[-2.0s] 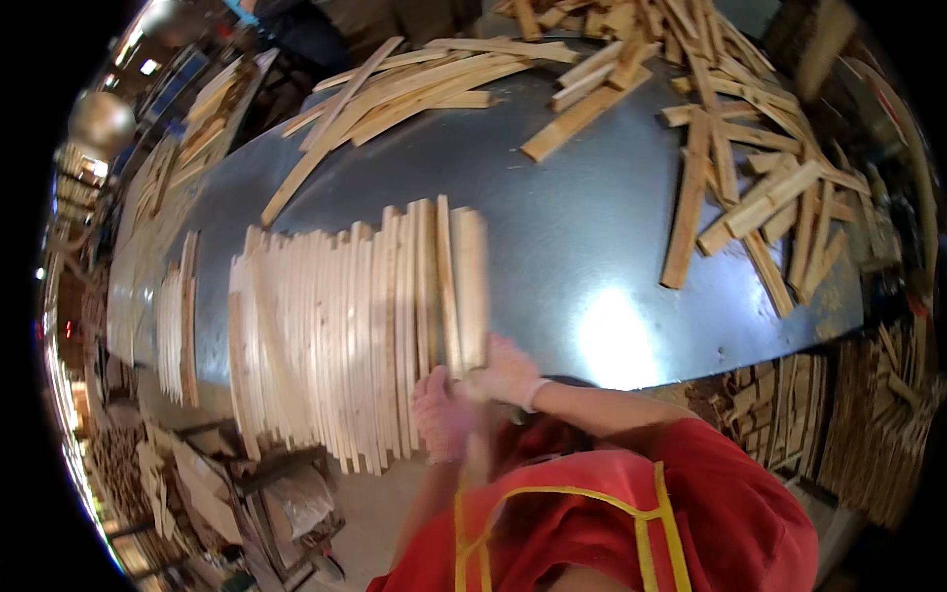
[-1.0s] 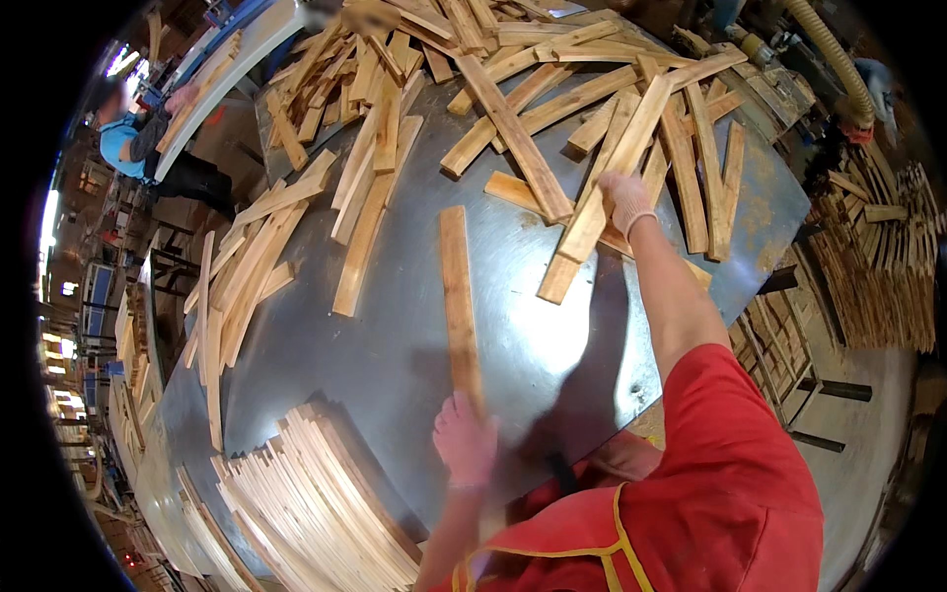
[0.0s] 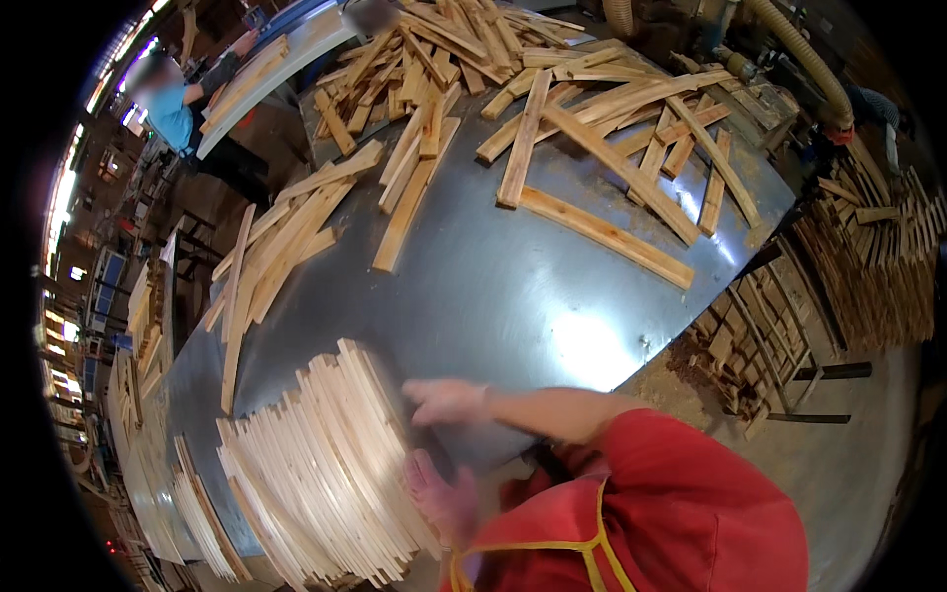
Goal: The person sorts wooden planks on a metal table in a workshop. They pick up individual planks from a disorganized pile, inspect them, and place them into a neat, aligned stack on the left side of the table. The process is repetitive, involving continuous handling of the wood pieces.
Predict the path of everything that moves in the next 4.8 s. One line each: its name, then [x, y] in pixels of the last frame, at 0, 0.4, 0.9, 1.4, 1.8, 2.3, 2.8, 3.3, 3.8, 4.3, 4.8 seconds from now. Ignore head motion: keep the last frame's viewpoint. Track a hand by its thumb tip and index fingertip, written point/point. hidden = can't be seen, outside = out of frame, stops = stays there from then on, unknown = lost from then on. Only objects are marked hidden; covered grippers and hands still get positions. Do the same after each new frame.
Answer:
golden wooden plank: [607, 237] [572, 277] [493, 332] [398, 426] [398, 426] hidden hidden hidden hidden hidden hidden
tan wooden plank: [621, 170] [621, 170] [581, 192] [462, 348] [355, 434] [341, 459] stops
orange-tinted wooden plank: [584, 115] [584, 115] [584, 115] [584, 115] [584, 115] [584, 115] [442, 204] [479, 335] [417, 386] hidden hidden
light brown wooden plank: [524, 136] [524, 136] [524, 136] [524, 136] [524, 136] [492, 150] [420, 92] [525, 296] [414, 407] hidden hidden
pale wooden plank: [651, 95] [651, 95] [651, 95] [651, 95] [651, 95] [651, 95] [651, 95] [651, 95] [651, 95] [651, 95] [641, 71]
left hand: [460, 472]/[419, 453] [532, 368]/[490, 345] [502, 377]/[470, 355] [448, 444]/[424, 421] [368, 492]/[348, 482] [426, 356]/[399, 324] [413, 274]/[398, 253] [500, 387]/[499, 374] [441, 417]/[402, 399] [546, 224]/[523, 185] [574, 163]/[559, 162]
right hand: [422, 421]/[408, 391] [571, 301]/[572, 280] [590, 238]/[573, 234] [526, 372]/[501, 352] [505, 262]/[487, 236] [505, 146]/[483, 132] [519, 118]/[476, 77] [520, 312]/[511, 313] [442, 459]/[444, 451] [704, 158]/[715, 138] [729, 176]/[728, 177]

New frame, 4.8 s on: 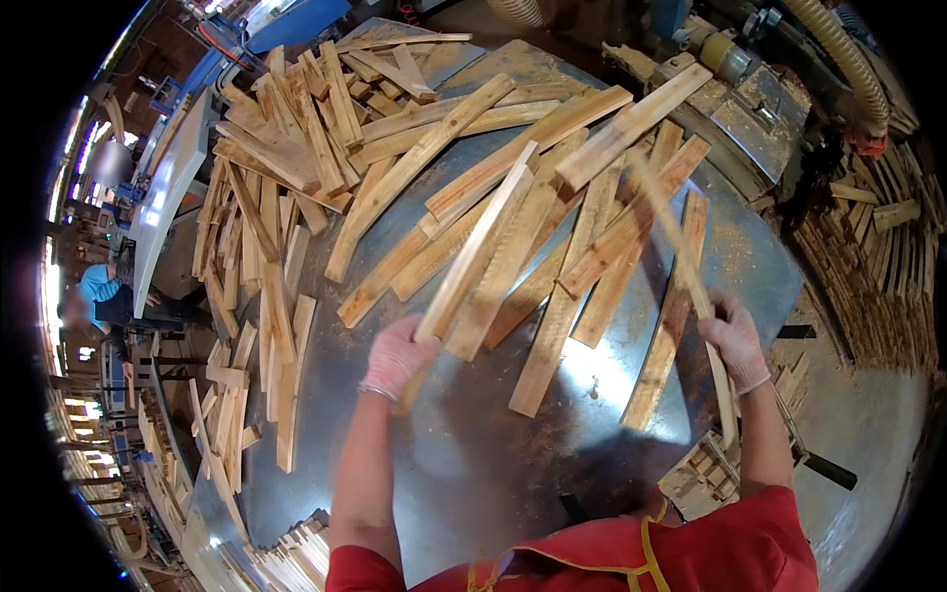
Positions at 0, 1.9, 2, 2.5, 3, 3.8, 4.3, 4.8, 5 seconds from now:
rough-sawn wooden plank: [500, 269] [500, 269] [500, 269] [509, 350] [422, 534] [407, 570] hidden hidden hidden
bunch of wooden planks: [592, 259] [592, 259] [592, 259] [564, 330] [447, 497] [454, 489] [420, 517] [422, 529] [432, 519]
pinkish wooden plank: hidden hidden hidden hidden hidden [408, 456] [383, 527] [396, 557] [392, 561]
left hand: [443, 346]/[433, 327] [473, 369]/[448, 350] [502, 301]/[475, 284] [522, 400]/[489, 360] [442, 559]/[436, 546] [472, 515]/[440, 505] [446, 569]/[433, 561] outside/[421, 591] [453, 589]/[420, 584]
right hand: [695, 321]/[699, 294] [649, 217]/[674, 213] [647, 217]/[679, 213] [565, 341]/[597, 309] [445, 500]/[449, 468] [475, 492]/[476, 446] [424, 532]/[418, 503] [443, 543]/[412, 515] [450, 528]/[431, 492]

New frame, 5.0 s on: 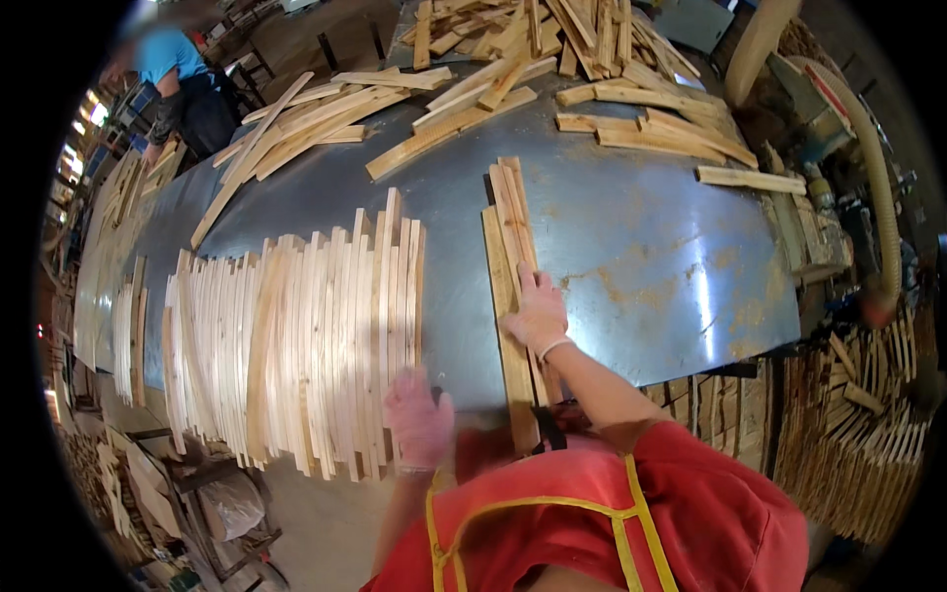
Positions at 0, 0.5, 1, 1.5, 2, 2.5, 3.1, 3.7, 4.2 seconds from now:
bunch of wooden planks: [518, 289] [530, 274] [498, 286] [434, 283] hidden hidden hidden hidden hidden
cream wooden plank: [752, 179] [752, 179] [752, 179] [752, 179] [746, 189] [726, 188] [660, 177] [469, 292] hidden
pair of reddish wooden planks: [692, 135] [692, 135] [692, 135] [692, 135] [692, 135] [682, 143] [609, 195] [441, 319] [462, 286]
rough golden wooden plank: [661, 144] [661, 144] [661, 144] [661, 144] [661, 144] [661, 144] [661, 144] [661, 144] [677, 175]
knotty golden wooden plank: [604, 124] [604, 124] [604, 124] [604, 124] [604, 124] [604, 124] [604, 124] [604, 124] [625, 277]
left hand: [447, 396]/[422, 365] [512, 352]/[474, 314] [472, 376]/[457, 338] [488, 365]/[476, 329] [585, 213]/[591, 179] [651, 146]/[653, 120] [582, 258]/[582, 254] [502, 417]/[469, 376] [505, 329]/[477, 318]
right hand: [513, 316]/[527, 270] [565, 288]/[581, 257] [505, 322]/[510, 301] [553, 260]/[553, 248] [734, 181]/[733, 189] [712, 217]/[730, 210] [649, 245]/[670, 235] [460, 376]/[472, 342] [655, 208]/[667, 199]

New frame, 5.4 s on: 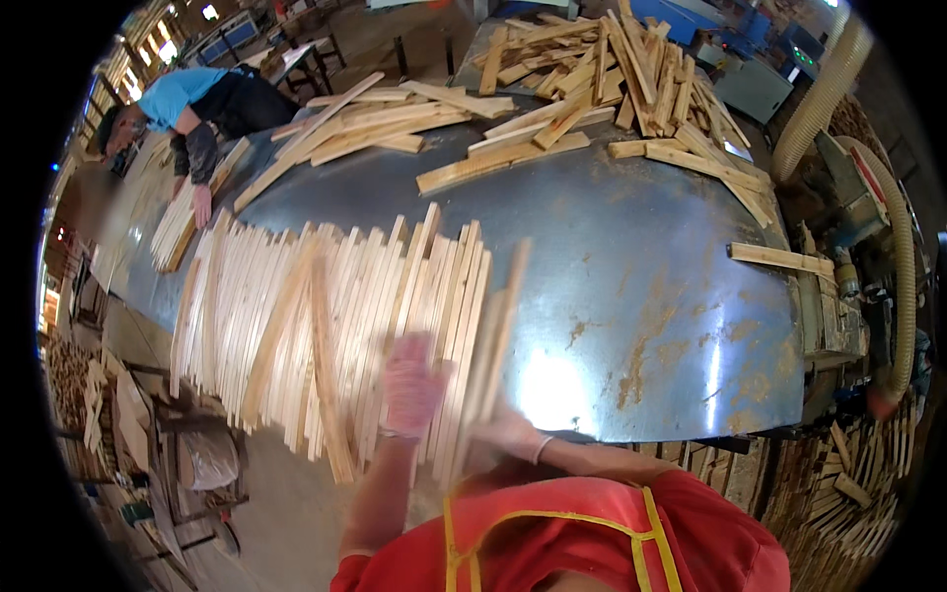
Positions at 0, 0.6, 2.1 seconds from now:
long tan wooden plank: [503, 160] [503, 160] [652, 237]
left hand: [447, 371]/[426, 334] [480, 363]/[475, 325] [476, 352]/[474, 316]
right hand: [480, 423]/[495, 379] [534, 154]/[560, 136] [647, 235]/[647, 218]

